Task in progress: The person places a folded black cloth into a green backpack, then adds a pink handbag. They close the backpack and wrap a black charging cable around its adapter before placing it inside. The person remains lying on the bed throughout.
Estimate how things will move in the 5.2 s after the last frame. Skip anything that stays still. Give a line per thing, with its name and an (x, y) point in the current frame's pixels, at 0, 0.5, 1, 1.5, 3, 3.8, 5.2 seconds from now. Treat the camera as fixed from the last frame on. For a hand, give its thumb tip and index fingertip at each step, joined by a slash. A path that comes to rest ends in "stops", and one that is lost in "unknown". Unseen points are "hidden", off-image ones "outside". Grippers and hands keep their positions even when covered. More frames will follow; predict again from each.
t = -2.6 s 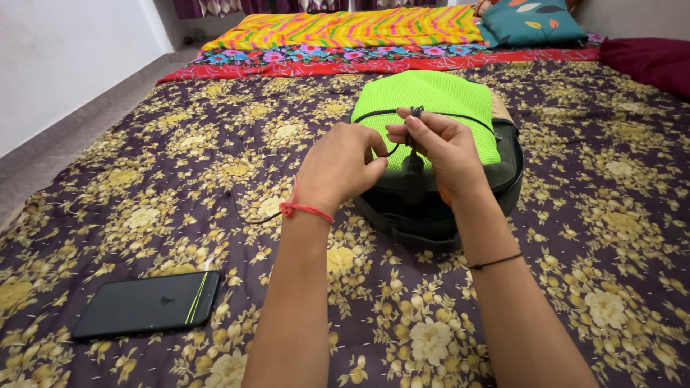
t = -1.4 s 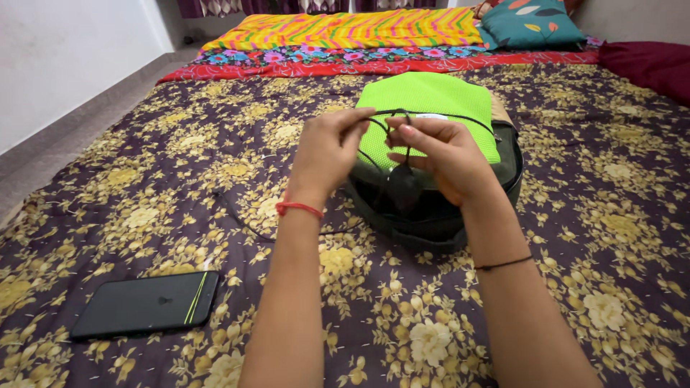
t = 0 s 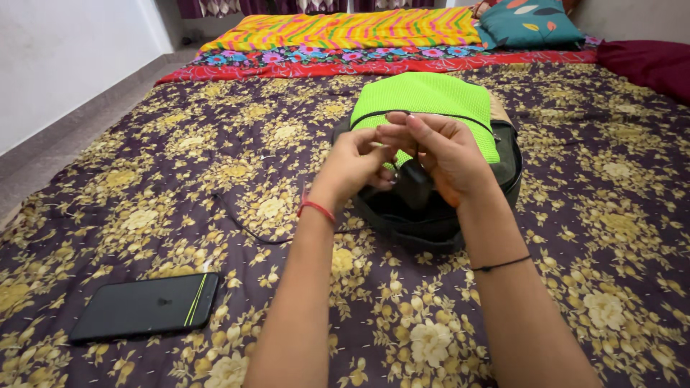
black charger with cable: (413, 181) (415, 182) (413, 176) (415, 175) (386, 194) (384, 208) (383, 189)
left hand: (392, 145)/(398, 139) (402, 157)/(402, 160) (394, 172)/(395, 176) (396, 168)/(396, 170) (382, 140)/(364, 140) (376, 131)/(354, 140) (358, 112)/(359, 137)
right hand: (415, 119)/(393, 120) (417, 124)/(397, 112) (417, 120)/(405, 111) (417, 124)/(406, 110) (384, 149)/(363, 158) (371, 174)/(352, 175) (382, 143)/(366, 143)

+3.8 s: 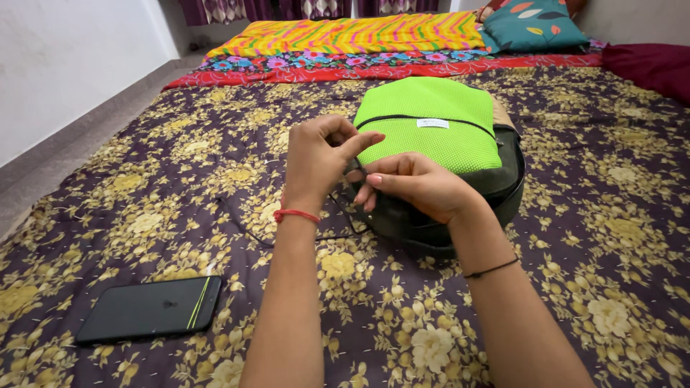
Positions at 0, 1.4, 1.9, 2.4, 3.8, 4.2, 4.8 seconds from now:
black charger with cable: (386, 213) (384, 194) (395, 184) (406, 179) (416, 177) (413, 178) (400, 189)
left hand: (377, 137)/(355, 146) (359, 118)/(361, 143) (372, 131)/(382, 142) (391, 156)/(398, 136) (397, 169)/(397, 162) (399, 153)/(395, 152) (386, 139)/(384, 136)
right hand: (373, 179)/(354, 181) (383, 149)/(367, 148) (401, 135)/(385, 134) (416, 125)/(403, 119) (417, 127)/(407, 118) (410, 131)/(400, 123) (393, 145)/(380, 149)

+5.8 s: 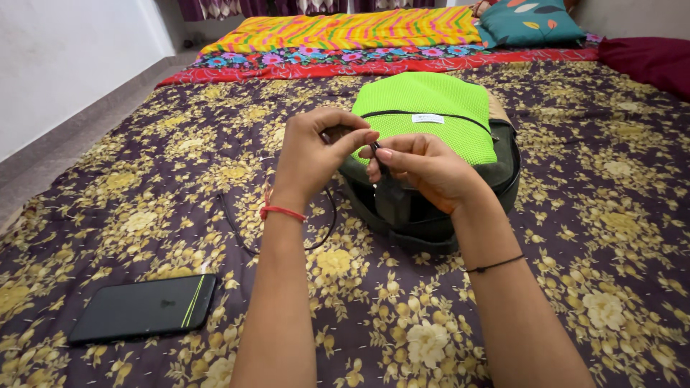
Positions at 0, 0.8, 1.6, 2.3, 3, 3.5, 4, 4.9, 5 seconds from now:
black charger with cable: (392, 198) (389, 192) (399, 180) (409, 174) (416, 175) (412, 179) (409, 177) (396, 190) (395, 190)
left hand: (371, 135)/(365, 131) (356, 111)/(367, 125) (368, 117)/(362, 124) (404, 140)/(401, 131) (405, 159)/(399, 139) (407, 164)/(394, 163) (391, 166)/(391, 153) (374, 138)/(379, 135) (372, 140)/(378, 135)
right hand: (383, 154)/(367, 157) (385, 146)/(372, 149) (404, 124)/(387, 124) (413, 119)/(400, 115) (414, 119)/(403, 111) (402, 128)/(395, 119) (405, 125)/(399, 116) (386, 139)/(378, 139) (385, 143)/(376, 142)

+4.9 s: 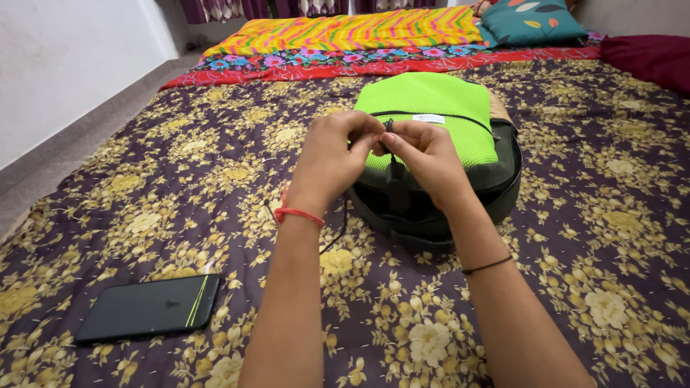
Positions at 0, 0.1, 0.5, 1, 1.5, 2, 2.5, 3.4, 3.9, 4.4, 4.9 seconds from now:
black charger with cable: (397, 189) (396, 188) (394, 189) (396, 195) (397, 196) (398, 195) (403, 186) (420, 171) (421, 170) (422, 170) (417, 174)
left hand: (374, 137)/(379, 133) (372, 139)/(378, 134) (363, 131)/(367, 122) (366, 123)/(368, 114) (369, 120)/(363, 112) (365, 119)/(364, 121) (368, 121)/(369, 118) (397, 157)/(396, 140) (402, 165)/(391, 154) (387, 151)/(399, 146) (400, 138)/(402, 135)
right hand: (386, 138)/(378, 138) (385, 141)/(377, 141) (385, 141)/(373, 144) (384, 143)/(376, 154) (389, 146)/(379, 151) (397, 138)/(387, 145) (411, 125)/(400, 132) (437, 110)/(424, 105) (423, 116)/(416, 107) (423, 116)/(416, 107) (410, 121)/(402, 117)

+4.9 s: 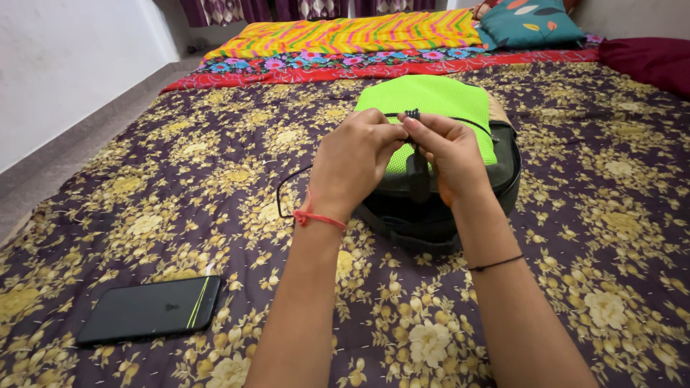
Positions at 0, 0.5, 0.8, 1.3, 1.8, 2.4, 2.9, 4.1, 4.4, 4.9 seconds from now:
black charger with cable: (417, 176) (408, 182) (404, 188) (405, 193) (401, 191) (401, 193) (398, 187) (396, 190) (403, 185) (399, 181)
left hand: (400, 140)/(401, 136) (390, 140)/(386, 135) (379, 136)/(380, 129) (373, 136)/(369, 124) (360, 124)/(358, 116) (353, 119)/(352, 112) (352, 120)/(355, 107) (357, 125)/(367, 110) (354, 124)/(361, 110) (373, 141)/(383, 124)
right hand: (410, 123)/(401, 119) (400, 132)/(394, 136) (394, 147)/(382, 143) (390, 156)/(381, 148) (397, 147)/(383, 145) (387, 156)/(376, 149) (388, 149)/(379, 144) (386, 144)/(377, 144) (390, 141)/(385, 138) (399, 132)/(391, 127)

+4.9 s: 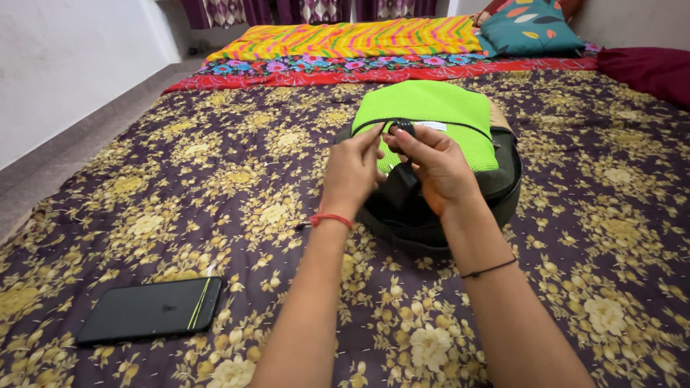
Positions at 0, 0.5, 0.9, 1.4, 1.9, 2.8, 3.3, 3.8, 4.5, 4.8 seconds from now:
black charger with cable: (401, 184) (408, 178) (410, 177) (410, 177) (412, 177) (423, 172) (420, 176) (411, 181) (409, 185) (408, 187)
left hand: (376, 145)/(385, 128) (398, 159)/(396, 148) (398, 164)/(395, 153) (395, 169)/(398, 156) (395, 167)/(396, 161) (390, 158)/(392, 156) (401, 152)/(402, 154) (394, 142)/(396, 139) (391, 141)/(378, 138) (385, 141)/(379, 133)
right hand: (402, 136)/(394, 131) (411, 127)/(406, 121) (411, 127)/(409, 120) (411, 125)/(409, 118) (410, 127)/(410, 120) (424, 120)/(422, 118) (414, 126)/(415, 120) (401, 131)/(399, 124) (395, 138)/(391, 134) (395, 142)/(388, 134)

